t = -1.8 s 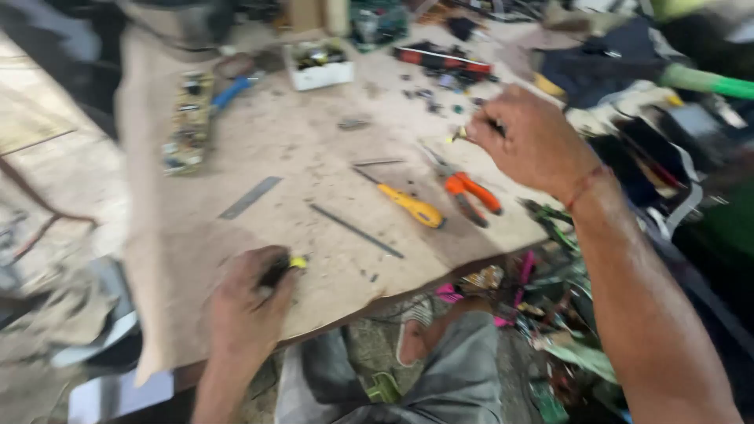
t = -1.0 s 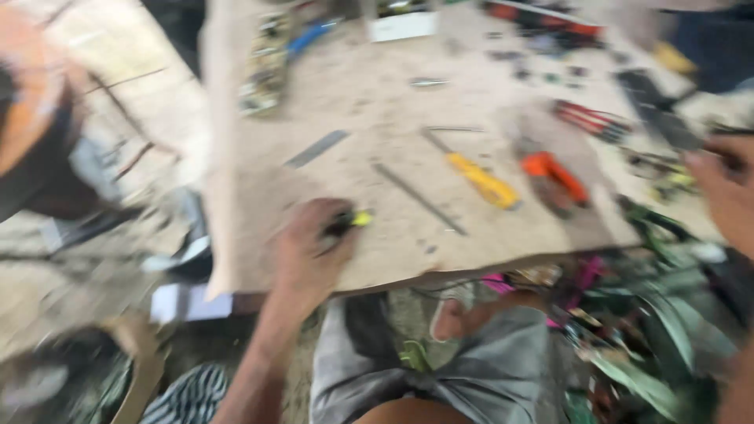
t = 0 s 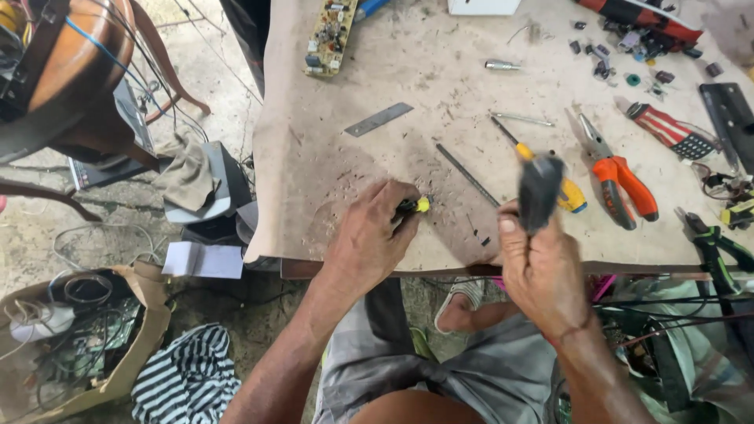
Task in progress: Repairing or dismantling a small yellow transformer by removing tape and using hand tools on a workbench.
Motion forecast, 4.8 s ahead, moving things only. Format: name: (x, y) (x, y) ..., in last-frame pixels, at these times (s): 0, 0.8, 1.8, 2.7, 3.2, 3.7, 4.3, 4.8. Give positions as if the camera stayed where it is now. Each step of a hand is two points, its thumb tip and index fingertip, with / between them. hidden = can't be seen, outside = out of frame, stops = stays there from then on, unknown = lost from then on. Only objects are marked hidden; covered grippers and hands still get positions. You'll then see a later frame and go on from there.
black-handled screwdriver: (536, 203) (474, 225) (640, 139) (632, 153) stops
orange long-nose pliers: (610, 170) (610, 170) (610, 170) (476, 231) (473, 223) (471, 232) (531, 256) (543, 249)
left hand: (416, 216)/(414, 197) (415, 217)/(399, 181) (412, 216)/(417, 197) (422, 214)/(413, 188) (429, 215)/(419, 201) (425, 215)/(421, 200) (429, 212)/(414, 208) (422, 207)/(417, 192)
right hand: (506, 222)/(501, 213) (506, 278)/(499, 239) (661, 177)/(666, 161) (470, 273)/(496, 218) (466, 265)/(490, 210) (463, 270)/(480, 217) (507, 304)/(568, 241) (589, 286)/(533, 243)

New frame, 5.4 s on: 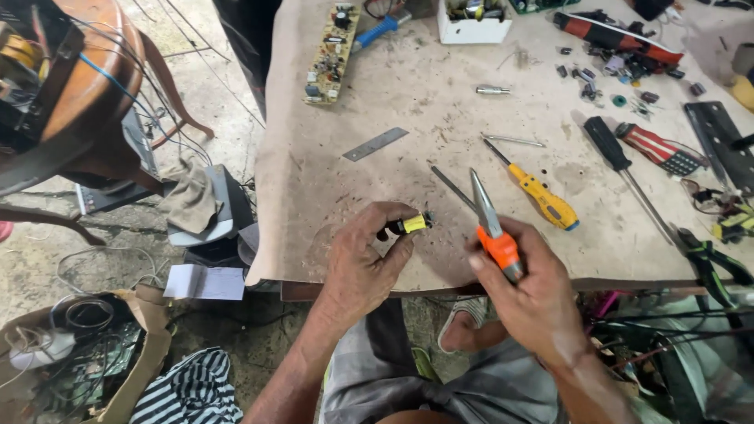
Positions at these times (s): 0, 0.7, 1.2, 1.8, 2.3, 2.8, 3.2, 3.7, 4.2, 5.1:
small yellow transformer: (412, 224) (404, 221) (408, 228) (394, 215) (390, 217) (394, 217) (395, 218) (432, 250) (426, 245) (457, 260)
orange long-nose pliers: (497, 241) (455, 298) (459, 299) (532, 275) (584, 243) (509, 302) (576, 280) (494, 290) (485, 291) (516, 216)
scrap of yellow tape: hidden hidden hidden (497, 207) (517, 192) stops
left hand: (410, 236)/(413, 214) (404, 232)/(405, 213) (409, 236)/(406, 221) (388, 227)/(393, 210) (388, 228)/(390, 203) (395, 230)/(393, 204) (395, 230)/(392, 208) (431, 258)/(436, 240) (422, 257)/(422, 241) (460, 274)/(457, 248)
right hand: (475, 257)/(483, 229) (463, 318)/(430, 302) (479, 308)/(436, 297) (525, 296)/(519, 253) (582, 273)/(595, 218) (510, 311)/(493, 292) (594, 281)/(546, 254) (497, 335)/(504, 277) (485, 336)/(499, 283) (473, 279)/(479, 247)

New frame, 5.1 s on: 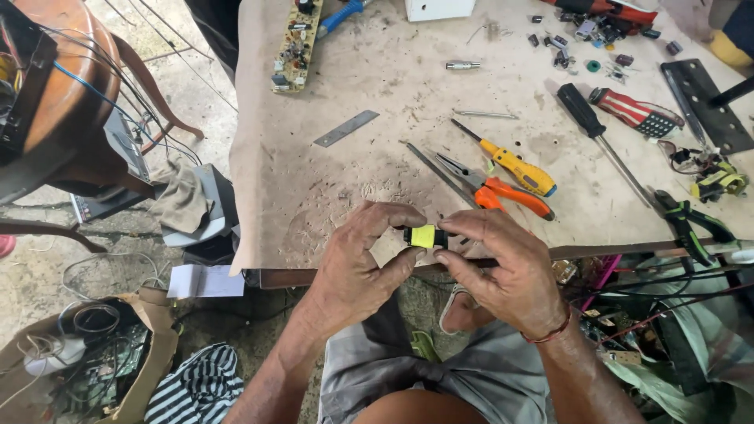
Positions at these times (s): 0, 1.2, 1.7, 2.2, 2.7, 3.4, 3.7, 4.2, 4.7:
small yellow transformer: (423, 237) (411, 230) (384, 211) (375, 199) (370, 212) (371, 202) (378, 208) stops
thin metal rod: (485, 114) (485, 114) (485, 114) (485, 114) (485, 114) (485, 114) (485, 114) (478, 145) (415, 204)
dark ferrite core piece: (441, 238) (455, 248) (720, 195) hidden hidden hidden hidden hidden hidden
left hand: (426, 250)/(420, 224) (407, 242)/(414, 216) (388, 224)/(376, 194) (368, 205)/(368, 193) (372, 228)/(363, 202) (376, 215)/(375, 180) (380, 222)/(375, 184) (384, 224)/(366, 186) (380, 226)/(372, 195)
right hand: (442, 255)/(444, 223) (456, 273)/(464, 255) (688, 192)/(704, 182) (613, 204)/(621, 183) (485, 230)/(490, 209) (446, 209)/(444, 192) (499, 122)/(493, 112) (477, 154)/(476, 142) (414, 206)/(413, 198)

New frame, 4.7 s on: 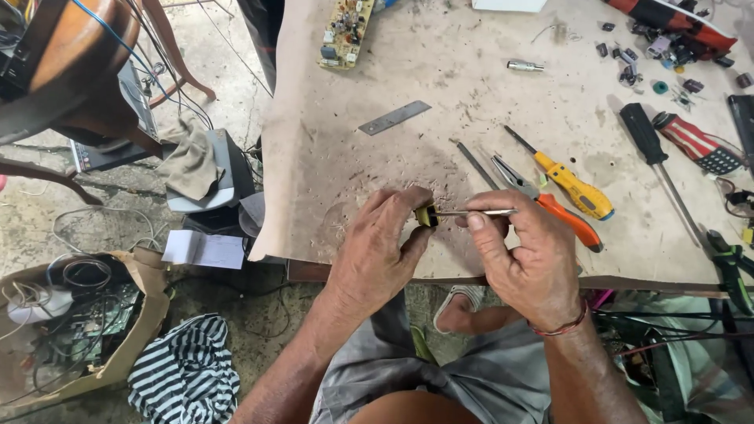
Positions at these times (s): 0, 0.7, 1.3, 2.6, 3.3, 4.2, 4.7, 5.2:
small yellow transformer: (426, 216) (429, 214) (340, 170) (348, 177) (357, 180) (355, 180) (350, 181) (381, 187)
thin metal rod: (476, 213) (462, 216) (438, 191) (600, 196) hidden (644, 289) hidden hidden
dark ferrite core piece: hidden hidden (412, 195) (566, 206) (625, 215) (633, 234) outside hidden
left hand: (426, 229)/(426, 196) (428, 225)/(431, 200) (339, 183)/(324, 159) (351, 187)/(330, 162) (362, 190)/(339, 164) (361, 188)/(336, 164) (359, 182)/(330, 161) (379, 198)/(377, 169)
right hand: (475, 216)/(472, 205) (449, 221)/(451, 210) (422, 199)/(417, 179) (583, 200)/(563, 200) (616, 229)/(645, 208) (626, 245)/(667, 245) (753, 244)/outside (695, 249)/(699, 236)

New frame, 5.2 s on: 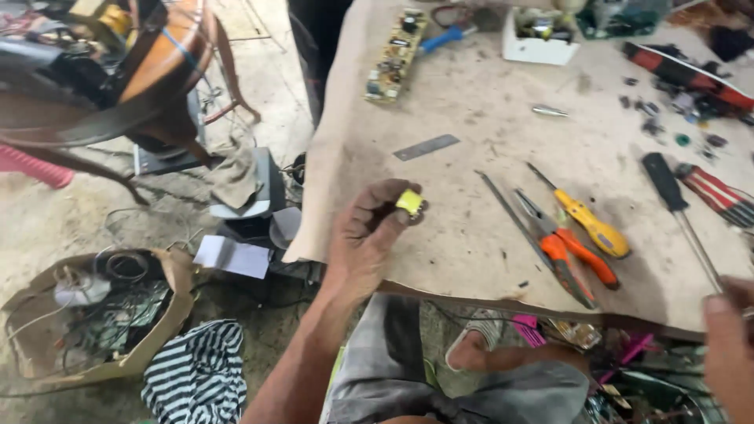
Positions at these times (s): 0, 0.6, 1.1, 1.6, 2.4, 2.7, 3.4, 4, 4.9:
small yellow transformer: (410, 203) (405, 203) (410, 211) (410, 214) (396, 204) (392, 201) (453, 217) (464, 243) (460, 242)
thin metal rod: hidden (506, 279) (472, 255) (603, 199) (636, 198) stops
green and black cutters: outside outside outside outside outside outside (739, 291) (506, 239) (498, 247)
left hand: (407, 211)/(408, 187) (402, 217)/(406, 190) (415, 223)/(410, 204) (411, 222)/(418, 204) (400, 213)/(385, 184) (399, 212)/(381, 184) (448, 221)/(454, 204) (468, 261)/(460, 231) (471, 252)/(471, 240)
right hand: (717, 296)/(723, 284) (495, 286)/(493, 262) (466, 266)/(465, 245) (605, 208)/(601, 197) outside outside (741, 312)/outside (525, 268)/(513, 206) (493, 269)/(501, 235)

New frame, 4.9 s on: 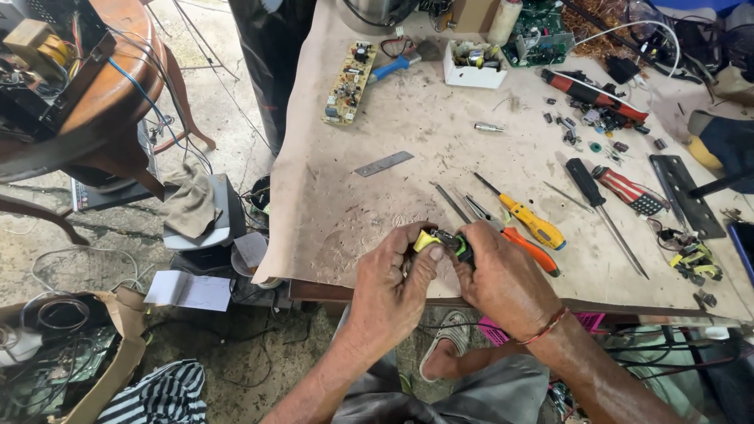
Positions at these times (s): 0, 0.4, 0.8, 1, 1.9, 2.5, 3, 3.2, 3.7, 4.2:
small yellow transformer: (426, 240) (427, 236) (431, 236) (434, 237) (434, 245) (433, 248) (434, 243) (428, 240) (413, 232) (414, 231)
green and black cutters: (459, 246) (470, 230) (467, 231) (468, 234) (463, 253) (490, 250) (474, 249) (478, 245) (561, 212) (573, 227)
left hand: (437, 248)/(435, 239) (435, 248)/(435, 228) (442, 248)/(433, 220) (445, 250)/(435, 223) (445, 260)/(442, 241) (437, 262)/(443, 245) (432, 257)/(426, 212) (424, 251)/(426, 221) (398, 234)/(413, 220) (400, 228)/(410, 229)
right hand: (457, 267)/(461, 235) (464, 235)/(457, 213) (481, 248)/(467, 192) (480, 254)/(469, 193) (461, 277)/(460, 236) (470, 258)/(471, 246) (471, 260)/(467, 220) (465, 252)/(469, 219) (553, 223)/(564, 195) (562, 220)/(569, 206)

